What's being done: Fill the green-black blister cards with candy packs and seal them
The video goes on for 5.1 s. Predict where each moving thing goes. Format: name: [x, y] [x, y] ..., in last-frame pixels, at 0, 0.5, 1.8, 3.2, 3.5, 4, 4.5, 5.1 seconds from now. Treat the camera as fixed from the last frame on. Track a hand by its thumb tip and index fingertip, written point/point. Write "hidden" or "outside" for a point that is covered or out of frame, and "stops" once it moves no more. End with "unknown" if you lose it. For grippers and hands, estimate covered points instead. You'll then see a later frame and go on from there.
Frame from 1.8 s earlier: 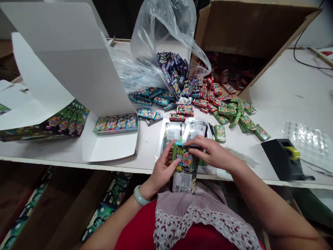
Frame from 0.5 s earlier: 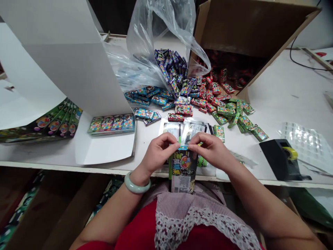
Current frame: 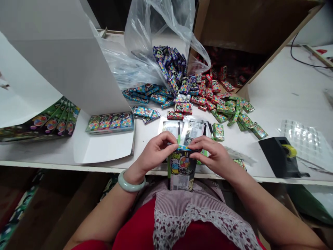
green-black blister card: [183, 169] [184, 169] [183, 168] hidden [188, 163] [186, 167] [181, 166] [121, 122]
right hand: [192, 154]/[189, 152] [196, 153]/[192, 152] [194, 151]/[188, 147] [249, 147]/[247, 148] [261, 142]/[260, 144] [185, 141]/[187, 142] [183, 140]/[185, 140] [190, 132]/[187, 133]

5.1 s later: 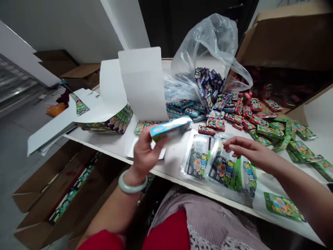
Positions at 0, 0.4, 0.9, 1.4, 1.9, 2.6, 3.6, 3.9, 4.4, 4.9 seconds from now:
green-black blister card: [171, 129] [149, 125] stops
green-black blister card: [198, 157] [198, 157] [199, 156] [199, 155] [213, 153] [208, 150] [218, 175] [217, 173] [215, 174] [224, 186]
left hand: [166, 139]/[163, 129] [159, 133]/[164, 125] [194, 151]/[190, 147] [194, 144]/[190, 142] [203, 150]/[206, 142] [205, 147]/[205, 145] [208, 150]/[206, 146] [206, 148]/[203, 146] [206, 150]/[201, 141] [211, 162]/[210, 153]
right hand: [227, 148]/[223, 149] [219, 161]/[216, 162] [200, 147]/[199, 135] [201, 139]/[201, 132] [220, 144]/[215, 144] [212, 156]/[212, 150] [220, 163]/[221, 160] [217, 168]/[224, 167] [217, 188]/[221, 181] [234, 166]/[234, 160]

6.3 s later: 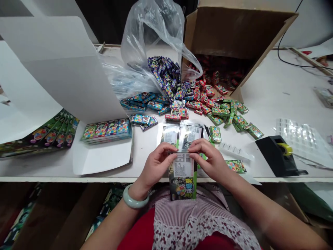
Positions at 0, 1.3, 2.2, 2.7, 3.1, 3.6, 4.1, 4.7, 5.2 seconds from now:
green-black blister card: [183, 175] [186, 167] [186, 173] [184, 170] [183, 167] [173, 139] [183, 137] [184, 138] [184, 144]
green candy pack: [215, 134] [215, 134] [215, 134] [215, 134] [215, 134] [217, 132] [229, 128] [225, 128] [211, 134]
left hand: [176, 155]/[176, 152] [178, 144]/[175, 143] [179, 149]/[181, 149] [181, 150]/[178, 145] [171, 142]/[170, 139] [159, 140]/[153, 133] [180, 150]/[180, 131] [179, 149]/[180, 126] [177, 158]/[179, 131]
right hand: [192, 155]/[190, 155] [247, 148]/[245, 147] [185, 145]/[188, 149] [182, 144]/[184, 144] [195, 142]/[194, 142] [215, 137]/[219, 127] [224, 128]/[226, 122] [220, 138]/[218, 120] [208, 145]/[200, 127]

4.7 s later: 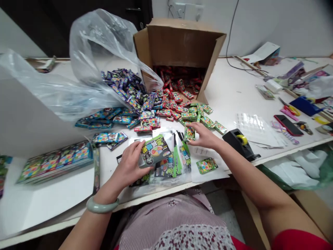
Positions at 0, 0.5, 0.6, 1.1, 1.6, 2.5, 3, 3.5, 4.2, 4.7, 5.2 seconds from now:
green-black blister card: [153, 151] [153, 158] [153, 159] [152, 161] [140, 165] [132, 163] [133, 165] [134, 164] [140, 165] [138, 167] [129, 164]
green candy pack: [190, 133] [174, 143] [173, 145] [169, 153] hidden hidden hidden hidden hidden hidden hidden
red candy pack: [143, 128] [143, 128] [143, 128] [143, 128] [141, 130] [166, 137] [167, 153] [163, 153] [162, 156] [154, 155] hidden
left hand: [150, 164]/[146, 140] [148, 175]/[144, 147] [148, 175]/[144, 147] [150, 179]/[144, 151] [138, 182]/[129, 154] [134, 178]/[122, 155] [135, 181]/[124, 156] [136, 179]/[125, 155] [138, 184]/[130, 156] [140, 184]/[130, 156] [130, 181]/[118, 156]
right hand: [189, 143]/[183, 126] [175, 154]/[163, 138] [175, 155]/[163, 138] [166, 165]/[158, 139] [145, 133]/[143, 129] [170, 140]/[167, 137] [167, 144]/[162, 146] [163, 154]/[166, 145] [169, 164]/[153, 149] [153, 161]/[147, 146] [144, 123]/[144, 121]

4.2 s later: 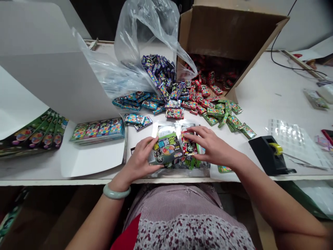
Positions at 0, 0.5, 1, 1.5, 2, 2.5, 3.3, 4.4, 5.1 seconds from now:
green-black blister card: [166, 149] [166, 149] [156, 145] [153, 145] [164, 144] [167, 148] [173, 157] [151, 155] [159, 149]
red candy pack: [188, 144] [179, 141] hidden hidden hidden hidden hidden hidden hidden
purple candy pack: [173, 104] [173, 104] [173, 104] [174, 104] [191, 124] [184, 139] [192, 154] hidden hidden
blue candy pack: [134, 119] [134, 119] [134, 119] [134, 119] [134, 119] [134, 119] [134, 119] [136, 116] [187, 136]
left hand: [162, 164]/[159, 137] [163, 165]/[159, 138] [154, 160]/[149, 135] [153, 156]/[146, 134] [163, 158]/[157, 134] [164, 164]/[160, 138] [165, 173]/[166, 144] [150, 178]/[140, 145] [159, 163]/[153, 139]
right hand: [195, 154]/[183, 136] [181, 147]/[177, 132] [173, 110]/[173, 108] [181, 103]/[184, 103] [195, 130]/[199, 129] [189, 149]/[190, 138] [198, 167]/[187, 143] [137, 119]/[140, 117] [188, 148]/[185, 127]

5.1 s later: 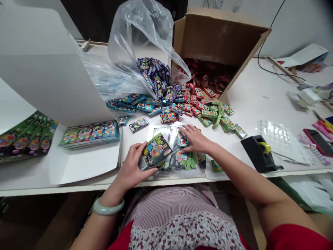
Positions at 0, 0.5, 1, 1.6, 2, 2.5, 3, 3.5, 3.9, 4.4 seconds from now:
green-black blister card: [155, 152] [164, 154] [165, 151] [170, 167] [171, 171] [172, 169] [168, 173] [174, 170] stops
blue candy pack: [182, 138] [184, 148] [179, 146] hidden hidden hidden hidden hidden hidden hidden
left hand: [154, 166]/[148, 142] [160, 170]/[158, 143] [163, 168]/[157, 142] [164, 163]/[152, 141] [161, 151]/[162, 147] [165, 147]/[164, 146] [163, 155]/[164, 155] [165, 149]/[165, 148] stops
right hand: [183, 150]/[179, 129] [189, 161]/[175, 140] [179, 154]/[176, 141] [180, 150]/[179, 141] [180, 145]/[180, 148] [174, 147]/[177, 145] [177, 154]/[177, 154] [195, 148]/[192, 142] [228, 148]/[227, 147] [223, 146]/[221, 144]

